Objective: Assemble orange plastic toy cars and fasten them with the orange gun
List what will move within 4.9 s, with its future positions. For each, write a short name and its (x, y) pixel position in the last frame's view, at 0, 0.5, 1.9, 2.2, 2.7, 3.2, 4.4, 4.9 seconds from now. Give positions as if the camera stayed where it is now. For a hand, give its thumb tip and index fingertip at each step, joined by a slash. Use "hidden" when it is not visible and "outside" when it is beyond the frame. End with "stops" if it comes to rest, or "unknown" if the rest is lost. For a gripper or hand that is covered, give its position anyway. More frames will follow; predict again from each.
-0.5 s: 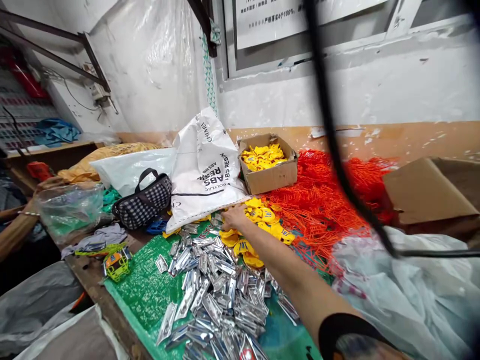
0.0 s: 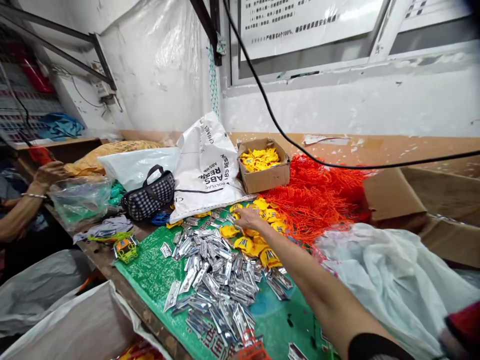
yellow toy car hood: hidden (257, 226) outside outside outside outside outside outside

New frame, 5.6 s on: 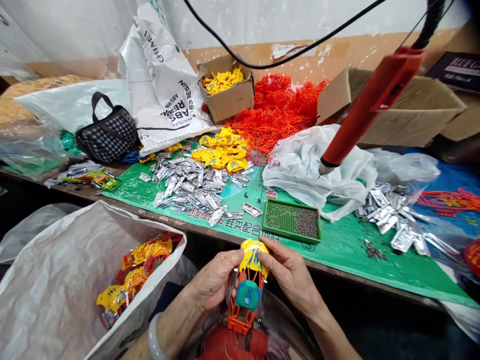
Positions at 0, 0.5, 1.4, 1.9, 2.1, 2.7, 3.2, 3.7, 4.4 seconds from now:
orange electric screwdriver gun: (369, 108) (369, 108) (369, 108) (369, 108) (369, 108) (369, 108) (378, 79) (332, 135) (323, 157)
orange toy car with teal canopy: (246, 293) (240, 289) (247, 291) (241, 292) (241, 289) (241, 292) (246, 285) (246, 280) (254, 280)
yellow toy car hood: (254, 256) (252, 253) (254, 251) (253, 255) (252, 254) (248, 254) (252, 250) (252, 248) (259, 247)
left hand: (250, 254)/(255, 256) (249, 248)/(251, 257) (250, 251)/(256, 255) (250, 255)/(255, 261) (253, 264)/(256, 263) (252, 259)/(258, 258) (257, 253)/(262, 256) (256, 249)/(259, 256) (264, 249)/(268, 256)
right hand: (258, 252)/(251, 239) (255, 251)/(249, 240) (258, 258)/(254, 237) (255, 264)/(252, 244) (255, 264)/(253, 243) (267, 260)/(268, 241) (341, 100)/(361, 79) (291, 160)/(300, 156) (285, 175)/(293, 169)

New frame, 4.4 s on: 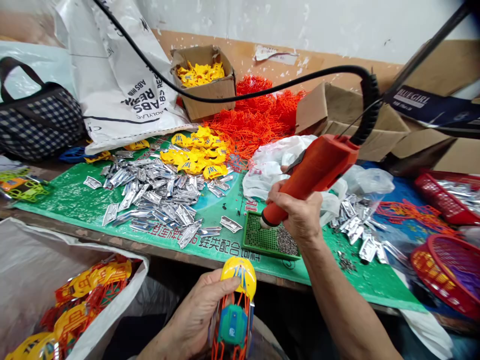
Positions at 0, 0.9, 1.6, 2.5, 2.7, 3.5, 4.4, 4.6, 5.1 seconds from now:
orange electric screwdriver gun: (311, 178) (351, 185) (328, 227) (327, 226) (317, 227) (332, 182) (321, 184) (337, 181) (347, 265)
orange toy car with teal canopy: (233, 322) (237, 321) (239, 331) (237, 333) (237, 332) (238, 316) stops
right hand: (269, 193)/(278, 186) (286, 205)/(304, 188) (259, 248)/(276, 220) (243, 256)/(251, 238) (240, 255)/(247, 243) (280, 196)/(289, 199) (274, 198)/(281, 198) (283, 197)/(297, 193) (282, 265)/(304, 223)

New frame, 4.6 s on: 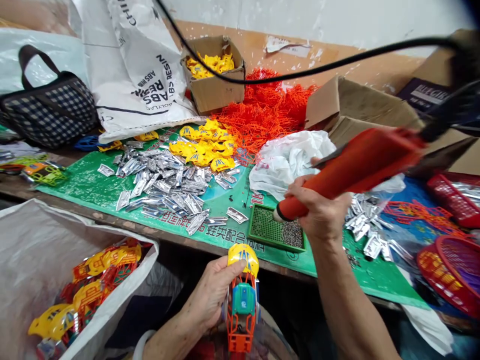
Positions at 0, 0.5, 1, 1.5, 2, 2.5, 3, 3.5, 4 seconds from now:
orange electric screwdriver gun: (351, 170) (367, 236) (364, 237) (361, 244) (379, 197) (353, 194) (350, 195) (370, 199) (345, 212)
yellow toy car hood: (243, 259) (243, 259) (243, 259) (242, 258) (248, 268) (246, 260) (244, 258) stops
left hand: (250, 260)/(253, 268) (250, 262)/(252, 265) (251, 261)/(252, 265) (252, 261)/(252, 263) (250, 267)/(256, 279) (248, 265)/(254, 274) (241, 259)/(247, 264) (240, 257)/(244, 259) (238, 258)/(245, 256)
right hand: (293, 188)/(307, 185) (291, 249)/(315, 211) (281, 252)/(300, 213) (273, 256)/(295, 219) (300, 211)/(320, 185) (290, 207)/(302, 204) (285, 208)/(298, 207) (299, 217)/(323, 182) (260, 239)/(272, 222)

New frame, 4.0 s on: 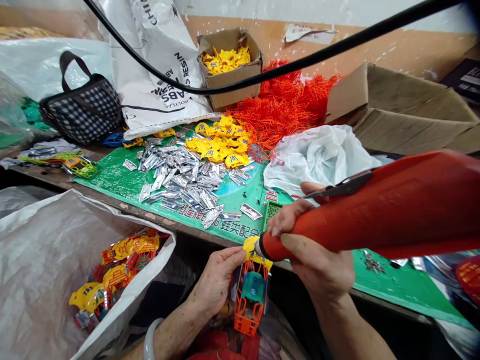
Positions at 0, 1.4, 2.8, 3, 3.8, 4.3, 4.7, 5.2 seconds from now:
orange electric screwdriver gun: hidden (156, 234) (418, 152) (419, 152) (393, 156) (398, 154) (398, 147) (478, 72)
orange toy car with teal canopy: (252, 288) (155, 312) hidden hidden hidden hidden hidden hidden
yellow toy car hood: (256, 251) (165, 259) hidden hidden hidden hidden hidden hidden
left hand: (253, 252)/(259, 252) (157, 267)/(174, 276) (249, 214)/(249, 209) (244, 216)/(252, 217) (274, 194)/(279, 188) (264, 174)/(264, 169) (265, 152)/(265, 143) (259, 156)/(263, 146)
right hand: (279, 234)/(292, 218) (227, 236)/(236, 202) (349, 160)/(370, 157) (351, 160)/(367, 158) (334, 163)/(344, 163) (336, 162)/(346, 165) (338, 159)/(345, 163) (313, 177)/(331, 162)

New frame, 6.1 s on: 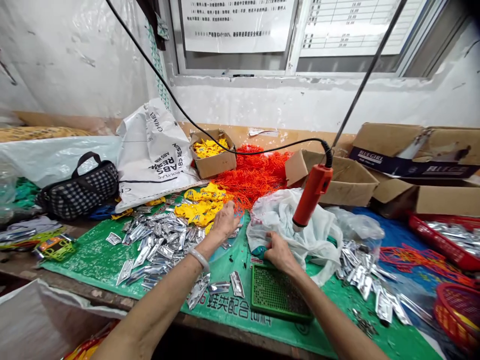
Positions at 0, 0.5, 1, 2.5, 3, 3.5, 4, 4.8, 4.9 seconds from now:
orange lattice car frame: (235, 210) (236, 263) (226, 273) (220, 283) (224, 288) (226, 287) (226, 290) (238, 307) (244, 313)
teal plastic canopy piece: (259, 251) (262, 251) (251, 267) (239, 278) (245, 282) (241, 285) (238, 291) (239, 304) (246, 308)
left hand: (240, 216)/(236, 207) (236, 260)/(220, 243) (223, 259)/(211, 253) (235, 275)/(230, 263) (230, 272)/(229, 266) (234, 275)/(235, 269) (233, 285)/(232, 275) (245, 301)/(239, 282) (251, 305)/(245, 288)
right hand: (259, 243)/(262, 237) (265, 243)/(267, 238) (258, 263)/(260, 251) (237, 289)/(234, 264) (243, 291)/(241, 266) (239, 297)/(236, 269) (235, 303)/(231, 274) (340, 246)/(373, 225) (345, 218)/(377, 196)

